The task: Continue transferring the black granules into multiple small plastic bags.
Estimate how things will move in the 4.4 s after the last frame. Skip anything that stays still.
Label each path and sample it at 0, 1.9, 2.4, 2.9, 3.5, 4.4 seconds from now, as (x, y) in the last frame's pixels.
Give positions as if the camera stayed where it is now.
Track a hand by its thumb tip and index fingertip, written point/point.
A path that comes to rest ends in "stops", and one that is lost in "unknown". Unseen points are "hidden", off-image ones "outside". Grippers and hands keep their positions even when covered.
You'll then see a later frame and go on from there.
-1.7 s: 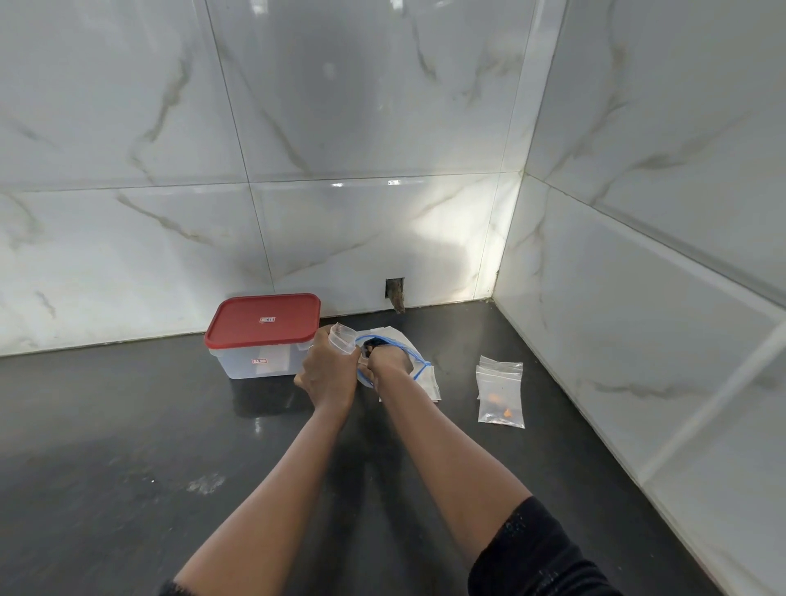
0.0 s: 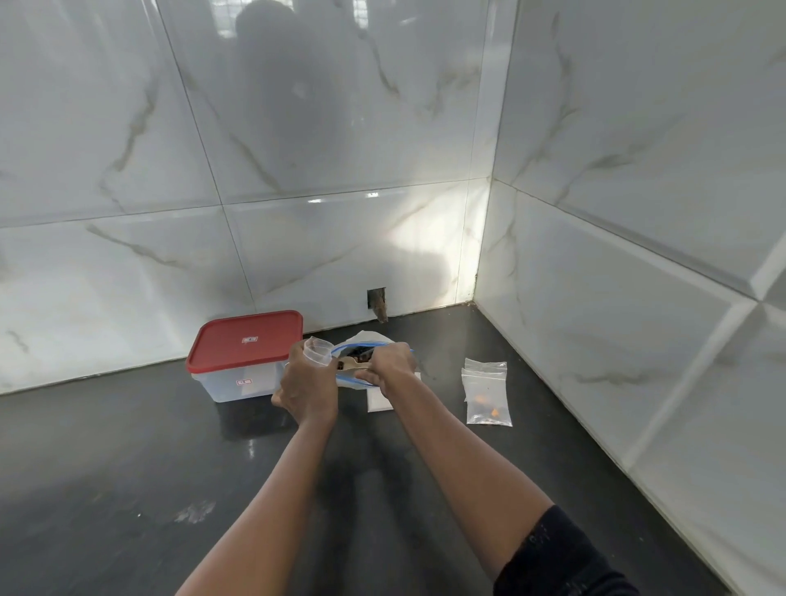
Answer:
large zip bag with blue zipper: (361, 355) (354, 341) (344, 345) (366, 337) (368, 340) (388, 336)
wooden spoon: (351, 364) hidden hidden hidden (350, 356) (367, 356)
small clear zip bag: (318, 353) (329, 357) (354, 382) (345, 352) (322, 337) (347, 340)
left hand: (329, 355)/(305, 350) (345, 358)/(326, 340) (366, 382)/(353, 365) (345, 352)/(334, 336) (332, 338)/(313, 329) (351, 344)/(338, 330)

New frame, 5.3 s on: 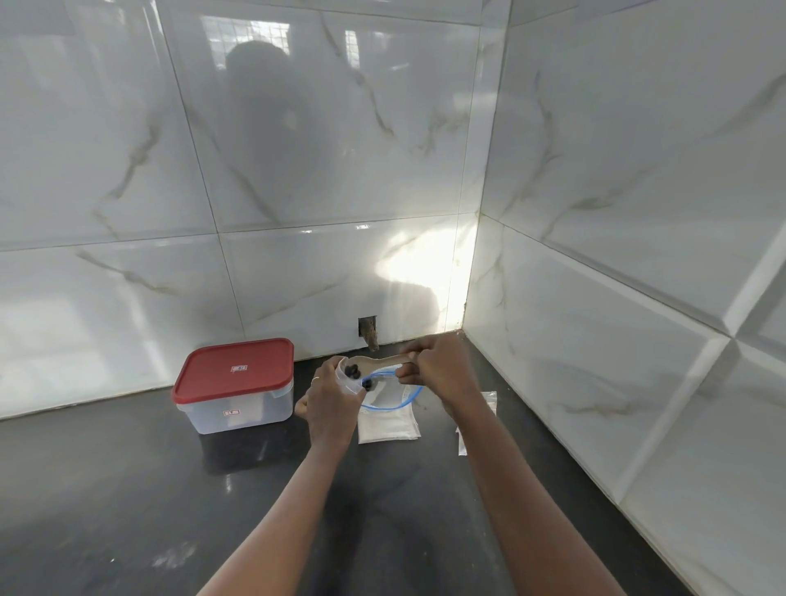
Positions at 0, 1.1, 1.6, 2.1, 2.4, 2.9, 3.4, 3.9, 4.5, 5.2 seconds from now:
large zip bag with blue zipper: (388, 390) (346, 378) (336, 384) (308, 384) stops
wooden spoon: (376, 362) (356, 390) (370, 411) (384, 432) stops
small clear zip bag: (351, 379) (320, 378) (326, 399) (353, 375) (370, 402) (368, 408) (368, 404) (370, 411) (394, 423) (463, 439)
left hand: (359, 385)/(338, 361) (329, 384)/(310, 363) (342, 413)/(323, 384) (377, 368)/(352, 347) (353, 360)/(352, 367) (348, 384)/(351, 378) (352, 379)/(359, 383) (363, 384)/(367, 389) (393, 399)/(392, 405) (452, 405)/(455, 408)
right hand: (423, 361)/(402, 356) (386, 389)/(364, 379) (363, 447)/(362, 435) (398, 401)/(392, 401) (379, 386)/(377, 383) (394, 388)/(390, 383) (384, 379)/(382, 380) (379, 384)/(380, 383) (393, 395)/(393, 394) (477, 419)/(476, 423)

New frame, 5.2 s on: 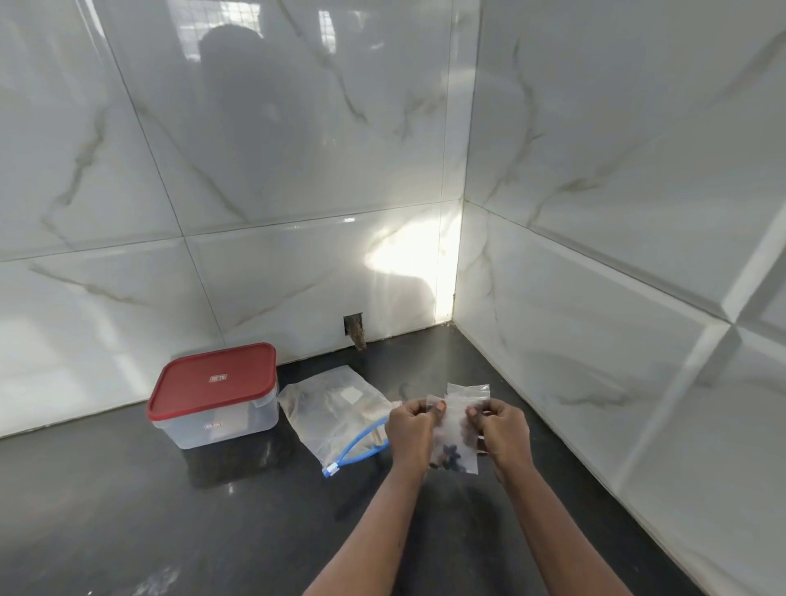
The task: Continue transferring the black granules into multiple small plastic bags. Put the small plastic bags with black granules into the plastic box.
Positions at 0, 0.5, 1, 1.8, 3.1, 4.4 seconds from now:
large zip bag with blue zipper: (338, 418) (338, 418) (338, 418) (325, 403) (307, 418) (307, 418)
small clear zip bag: (454, 436) (477, 429) (481, 435) stops
small clear zip bag: hidden hidden hidden (392, 421) (367, 375) (378, 398)
left hand: (442, 402)/(444, 405) (466, 407)/(458, 408) (453, 397)/(451, 381) (357, 417)/(374, 404) (367, 370)/(381, 384) (392, 423)/(381, 372)
right hand: (468, 414)/(466, 419) (483, 407)/(487, 406) (498, 400)/(502, 399) (405, 419)/(412, 415) (375, 393)/(377, 392) (384, 403)/(371, 381)

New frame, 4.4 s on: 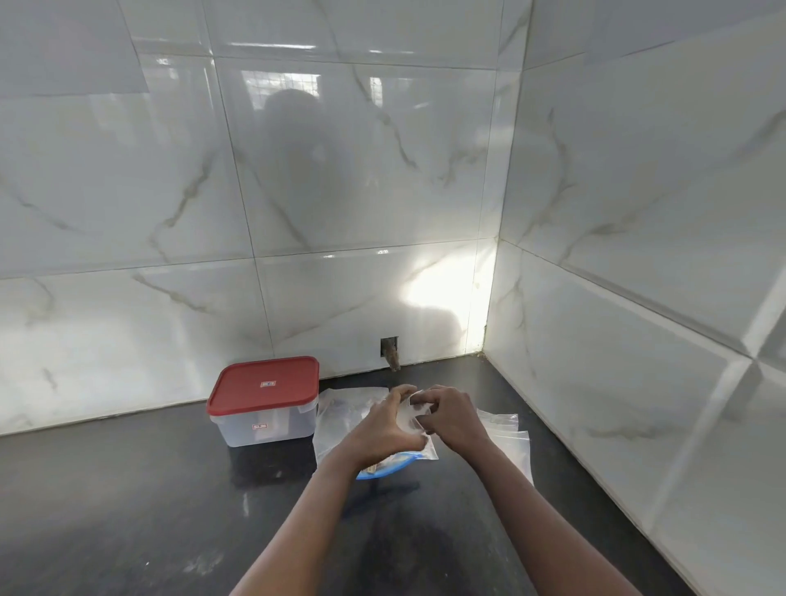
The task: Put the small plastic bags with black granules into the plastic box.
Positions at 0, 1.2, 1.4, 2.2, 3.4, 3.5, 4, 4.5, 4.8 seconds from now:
large zip bag with blue zipper: (348, 424) (368, 427) (373, 424) (377, 406) (363, 373) (370, 363) (367, 376) (364, 384) (376, 392)
wooden spoon: (384, 470) (384, 470) (384, 470) (384, 423) hidden hidden hidden hidden (371, 404)
small clear zip bag: (414, 414) (371, 434) (370, 435) (357, 378) (337, 356) (340, 357) (336, 388) (333, 387) (341, 381)
stack of empty small plastic bags: (426, 449) (411, 435) (419, 433) (446, 423) stops
left hand: (427, 437)/(418, 390) (367, 462)/(366, 409) (370, 453)/(369, 408) (369, 391)/(355, 368) (330, 363)/(335, 344) (332, 355)/(337, 342) (341, 393)/(336, 380) (340, 392)/(335, 379) (349, 388)/(340, 371)
right hand: (419, 419)/(408, 398) (429, 451)/(417, 454) (434, 446)/(427, 447) (419, 399)/(415, 411) (387, 368)/(388, 370) (388, 374)/(390, 379) (393, 377)/(384, 374) (395, 389)/(385, 387) (393, 415)/(386, 412)

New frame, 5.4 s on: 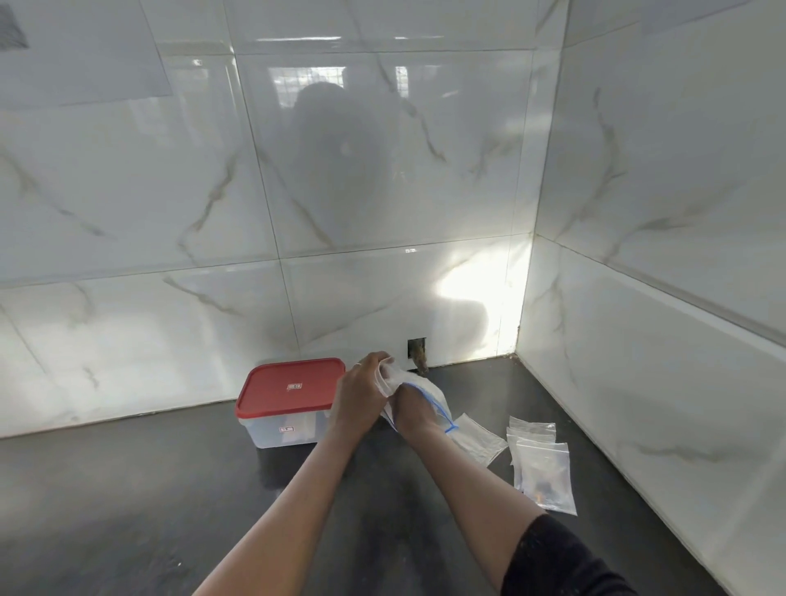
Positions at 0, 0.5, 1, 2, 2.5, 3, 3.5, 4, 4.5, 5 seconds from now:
large zip bag with blue zipper: (419, 394) (420, 409) (408, 410) (419, 406) (417, 410) (412, 417) (414, 417) (415, 422) stops
wooden spoon: (397, 410) (398, 413) (394, 416) hidden hidden (402, 419) (406, 422) (409, 426) (411, 432) (400, 440)
small clear zip bag: (388, 377) (386, 383) (383, 378) (394, 376) (393, 379) (396, 383) (396, 388) (400, 394) stops
left hand: (388, 378)/(388, 359) (389, 389)/(381, 368) (387, 393)/(383, 368) (399, 388)/(394, 365) (399, 389)/(393, 368) (396, 394)/(395, 376) (408, 399)/(394, 378) (403, 404)/(393, 383) (406, 402)/(396, 381) (405, 404)/(401, 381)
right hand: (397, 400)/(396, 394) (397, 424)/(389, 422) (417, 422)/(409, 418) (415, 412)/(406, 404) (417, 419)/(415, 412) (427, 418)/(419, 414) (423, 423)/(412, 418) (436, 426)/(425, 424) (435, 429)/(437, 426) (421, 433)/(423, 433)

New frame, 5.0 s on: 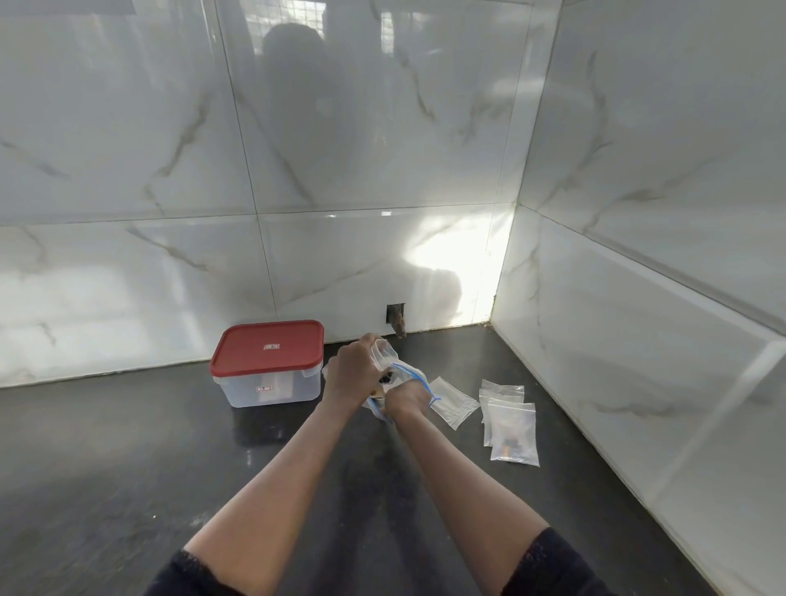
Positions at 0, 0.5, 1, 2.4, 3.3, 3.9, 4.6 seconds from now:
large zip bag with blue zipper: (394, 382) (395, 384) (396, 376) (393, 377) (379, 392) (387, 395) (391, 381)
wooden spoon: (379, 398) (375, 393) (392, 379) (379, 390) (356, 402) (373, 396) (394, 389)
small clear zip bag: (383, 355) (378, 354) (378, 347) (374, 357) (358, 370) (372, 375) (367, 349)
left hand: (385, 363)/(382, 341) (384, 359)/(379, 341) (386, 357)/(383, 342) (383, 369)/(377, 346) (362, 381)/(362, 357) (375, 382)/(373, 360) (378, 363)/(374, 344)
right hand: (399, 391)/(401, 392) (394, 387)/(381, 382) (405, 379)/(407, 378) (399, 383)/(403, 381) (363, 407)/(361, 400) (378, 400)/(367, 397) (428, 386)/(424, 381)

